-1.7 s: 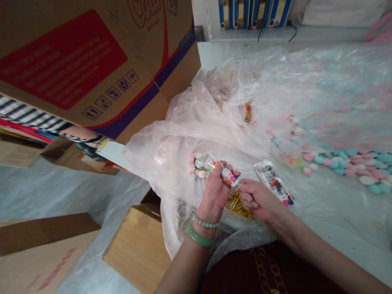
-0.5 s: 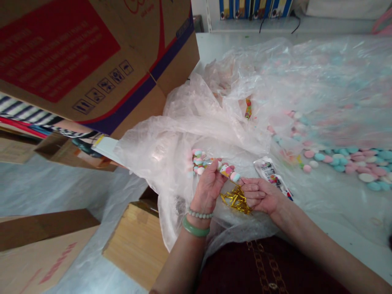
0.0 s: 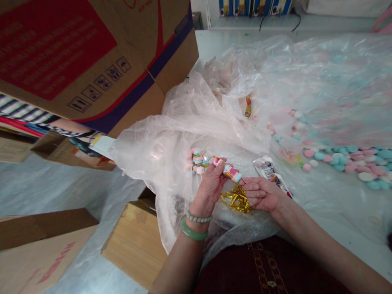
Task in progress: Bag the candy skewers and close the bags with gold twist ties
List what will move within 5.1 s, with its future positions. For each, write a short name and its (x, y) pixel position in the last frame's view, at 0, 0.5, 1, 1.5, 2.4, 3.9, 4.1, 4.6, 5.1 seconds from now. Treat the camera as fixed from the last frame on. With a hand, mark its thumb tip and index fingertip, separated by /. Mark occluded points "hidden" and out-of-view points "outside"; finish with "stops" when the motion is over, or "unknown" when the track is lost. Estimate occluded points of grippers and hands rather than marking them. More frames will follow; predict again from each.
candy skewer in printed clear bag: (227, 168) (224, 163) (223, 163) (219, 169) (216, 167) (227, 171) (228, 175) (225, 180) (238, 188)
left hand: (224, 161)/(225, 161) (221, 158)/(223, 157) (222, 156)/(224, 158) (211, 155)/(212, 159) (208, 152)/(212, 159) (243, 179)/(239, 188) (254, 194)/(249, 198) (242, 179)/(243, 191) (251, 205)/(252, 199)
right hand: (239, 181)/(243, 182) (237, 179)/(242, 186) (236, 177)/(238, 185) (233, 179)/(236, 187) (233, 181)/(236, 189) (249, 185)/(245, 181) (254, 194)/(243, 190) (245, 203)/(238, 196) (247, 203)/(246, 204)

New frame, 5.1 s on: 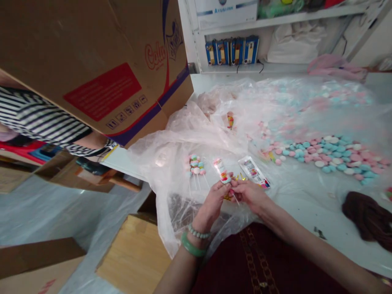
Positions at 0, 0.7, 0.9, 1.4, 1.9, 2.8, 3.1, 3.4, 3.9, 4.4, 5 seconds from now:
candy skewer in printed clear bag: (223, 173) (205, 166) (209, 167) (218, 167) (220, 166) (223, 164) (227, 164) (227, 163) (225, 164) (223, 164) (238, 175)
gold twist tie: hidden hidden hidden (241, 174) (238, 170) (225, 175) (226, 175) (224, 175) (221, 176) (222, 175) hidden
left hand: (231, 182)/(233, 181) (207, 178)/(205, 184) (209, 178)/(207, 183) (219, 177)/(217, 180) (223, 175)/(220, 181) (224, 173)/(222, 181) (227, 176)/(226, 182) (225, 177)/(226, 182) (222, 176)/(225, 181) (221, 174)/(223, 179) (228, 181)/(227, 187)
right hand: (230, 184)/(231, 187) (235, 176)/(231, 177) (236, 177)/(236, 182) (246, 173)/(242, 176) (239, 167)/(238, 170) (231, 176)/(228, 180) (231, 175)/(228, 178) (229, 176)/(225, 180) (229, 179)/(221, 178) (225, 177)/(225, 180) (225, 183)/(225, 176)

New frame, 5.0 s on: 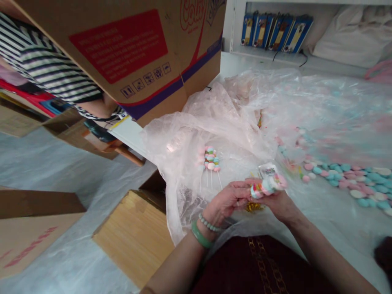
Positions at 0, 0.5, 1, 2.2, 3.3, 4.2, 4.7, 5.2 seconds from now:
candy skewer in printed clear bag: (267, 187) (250, 192) (232, 198) hidden hidden hidden hidden hidden
printed clear candy bag: hidden hidden hidden (277, 183) (229, 189) (228, 181) (223, 180) (187, 175)
left hand: (255, 192)/(250, 197) (254, 181)/(260, 185) (235, 186)/(250, 196) unknown
right hand: (248, 192)/(248, 182) (261, 181)/(264, 192) (239, 184)/(244, 186) (288, 181)/(283, 181) (232, 184)/(230, 181) (233, 180)/(236, 189) (228, 182)/(230, 186) (216, 177)/(217, 185)

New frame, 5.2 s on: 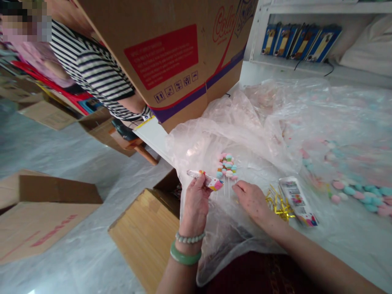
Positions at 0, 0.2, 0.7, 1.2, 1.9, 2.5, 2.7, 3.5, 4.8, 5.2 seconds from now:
printed clear candy bag: (207, 180) (211, 182) (224, 185) (233, 182) (229, 176) (230, 163) (232, 164) (231, 164) (233, 168) (231, 169)
pastel candy skewer: (230, 174) (229, 174) (253, 171) (251, 170) (260, 172) (270, 177) (268, 179) (263, 181) stops
left hand: (205, 174)/(204, 178) (208, 176)/(208, 179) (221, 175)/(221, 175) (229, 172)/(231, 170) (226, 169)/(227, 164) (226, 159)/(230, 155) (227, 159)/(232, 154) (227, 158)/(230, 156) (231, 162)/(230, 156) (229, 161)/(229, 157)
right hand: (235, 185)/(236, 194) (231, 184)/(232, 186) (267, 185)/(265, 189) (265, 184)/(262, 188) (272, 182)/(268, 187) (289, 196)/(286, 203) (286, 196)/(282, 203) (281, 198)/(278, 204) (281, 201)/(277, 204) (282, 201)/(277, 203)

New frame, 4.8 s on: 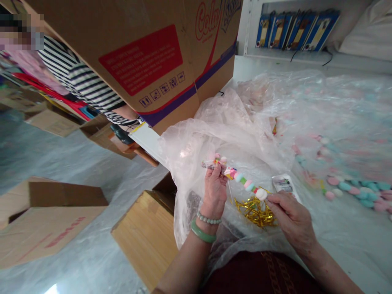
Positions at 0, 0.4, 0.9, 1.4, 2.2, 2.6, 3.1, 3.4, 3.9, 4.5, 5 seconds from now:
printed clear candy bag: (222, 169) (220, 170) (223, 170) (223, 168) (233, 171) (239, 170) (246, 171) (244, 173) (247, 173) (243, 173) (251, 175)
pastel candy skewer: (249, 185) (249, 185) (250, 183) (245, 187) (245, 181) (246, 178) (249, 175) (248, 177) (249, 175) (245, 175) (252, 175)
left hand: (220, 163)/(219, 158) (218, 163)/(219, 158) (222, 163)/(221, 159) (222, 162)/(221, 157) (234, 166)/(237, 169) (243, 168)/(245, 170) (255, 175)/(258, 180) (254, 174)/(255, 174) (252, 169)/(254, 174) (248, 167)/(251, 174) (256, 171)/(259, 178)
right hand: (269, 202)/(265, 204) (269, 202)/(265, 204) (268, 199)/(265, 203) (268, 207)/(261, 205) (263, 198)/(261, 202) (265, 198)/(259, 201) (263, 192)/(259, 195) (263, 192)/(260, 196) (263, 194)/(255, 190) (264, 198)/(254, 189) (265, 189)/(263, 189)

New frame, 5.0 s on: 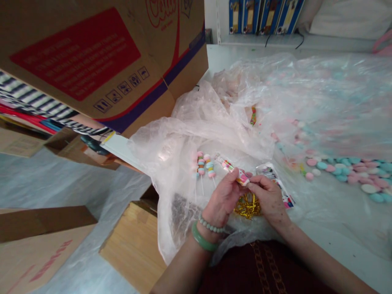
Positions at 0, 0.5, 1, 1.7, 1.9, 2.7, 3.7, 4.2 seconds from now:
printed clear candy bag: (233, 171) (233, 174) (228, 171) (226, 170) (221, 173) (231, 176) (225, 174) (244, 173)
pastel candy skewer: (234, 171) (232, 172) (228, 170) (225, 169) (221, 173) (231, 176) (225, 174) (244, 173)
gold twist tie: hidden hidden hidden hidden hidden hidden (256, 185) (243, 187)
left hand: (236, 167)/(241, 172) (232, 164)/(233, 166) (234, 167)/(233, 168) (243, 182)/(248, 179) (235, 176)/(240, 184) (246, 196)/(248, 204) (225, 188)/(222, 194) (244, 188)/(239, 198)
right hand: (247, 183)/(246, 183) (242, 180)/(246, 184) (242, 184)/(241, 189) (250, 193)/(240, 185) (243, 198)/(236, 191) (245, 197)/(247, 197) (258, 183)/(256, 186) (247, 190)/(245, 196)

